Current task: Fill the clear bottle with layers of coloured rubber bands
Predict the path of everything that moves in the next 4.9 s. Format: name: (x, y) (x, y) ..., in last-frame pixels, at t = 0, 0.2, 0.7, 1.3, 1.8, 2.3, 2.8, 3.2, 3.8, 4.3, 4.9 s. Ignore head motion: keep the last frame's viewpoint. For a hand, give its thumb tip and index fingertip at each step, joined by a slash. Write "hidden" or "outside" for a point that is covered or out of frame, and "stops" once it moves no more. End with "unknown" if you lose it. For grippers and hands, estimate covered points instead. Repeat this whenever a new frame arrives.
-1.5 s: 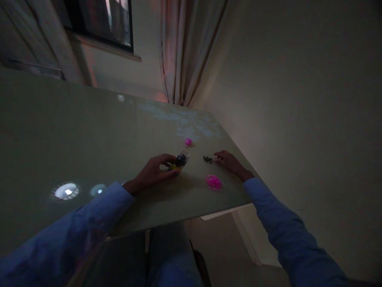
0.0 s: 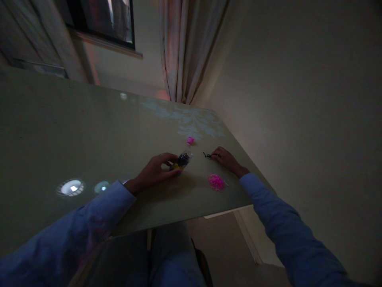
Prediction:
bunch of black rubber bands: (209, 155) (211, 155) (213, 154) (213, 150) (200, 147) (194, 153) (190, 155) hidden hidden hidden hidden
right hand: (211, 155)/(210, 157) (213, 154)/(211, 155) (215, 154)/(215, 157) (214, 149)/(216, 154) (203, 146)/(205, 151) (198, 151)/(199, 155) (194, 153)/(196, 157) (190, 155)/(192, 158) (189, 150)/(192, 155) (193, 158)/(188, 152) (183, 172)/(179, 168)

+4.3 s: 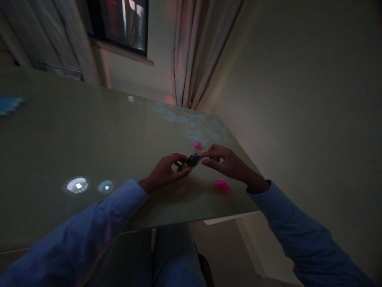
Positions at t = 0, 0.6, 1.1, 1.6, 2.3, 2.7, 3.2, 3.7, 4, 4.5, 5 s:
clear bottle with coloured rubber bands: (190, 163) (188, 166) (188, 163) (189, 160) (195, 167) (190, 175) (194, 176) (198, 178) (197, 177) (197, 178) (198, 175)
small black rubber band: (218, 161) (218, 161) (218, 161) (218, 161) (218, 161) (218, 161) (218, 161) (218, 161) (218, 161) (219, 161) (213, 153)
left hand: (189, 171)/(189, 162) (189, 173)/(189, 164) (188, 171)/(189, 161) (188, 167)/(189, 158) (187, 163)/(188, 158) (179, 164)/(181, 162) (198, 158)/(202, 156) (205, 157)/(206, 159) (210, 158)/(210, 160) (214, 161)/(213, 162) (209, 153)/(206, 156)
right hand: (202, 161)/(197, 156) (192, 175)/(188, 171) (197, 165)/(193, 163) (200, 171)/(205, 149) (194, 164)/(199, 157) (187, 176)/(191, 165) (188, 178)/(194, 167) (190, 179)/(197, 168) (189, 180)/(196, 169) (189, 179)/(196, 168) (192, 174)/(198, 166)

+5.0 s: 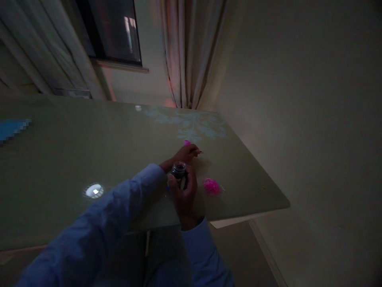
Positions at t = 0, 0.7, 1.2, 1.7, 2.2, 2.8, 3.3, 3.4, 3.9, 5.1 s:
clear bottle with coloured rubber bands: (178, 175) (174, 174) (173, 175) (172, 173) (173, 174) (175, 174) (179, 171) (180, 170) (177, 171) (162, 165)
left hand: (199, 151)/(197, 155) (170, 163)/(170, 165) (166, 167)/(168, 166) (165, 160)/(168, 160) (163, 176)/(170, 172) (166, 181)/(173, 178) (168, 173)/(177, 161) (166, 171)/(175, 153) (168, 190)/(164, 147) (161, 172)/(168, 164)
right hand: (171, 175)/(179, 166) (166, 174)/(174, 165) (164, 175)/(171, 165) (165, 175)/(172, 165) (166, 175)/(172, 165) (167, 174)/(174, 165) (174, 171)/(182, 161) (176, 170)/(184, 160) (173, 173)/(180, 161) (174, 174)/(178, 165)

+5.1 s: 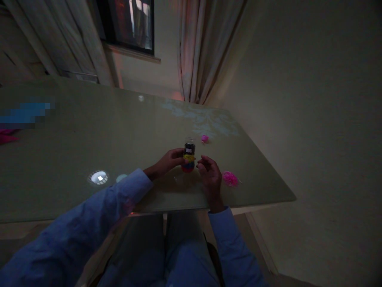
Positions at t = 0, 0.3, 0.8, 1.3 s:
right hand: (200, 164)/(202, 157) (200, 168)/(201, 161) (224, 180)/(224, 173) (238, 190)/(240, 183)

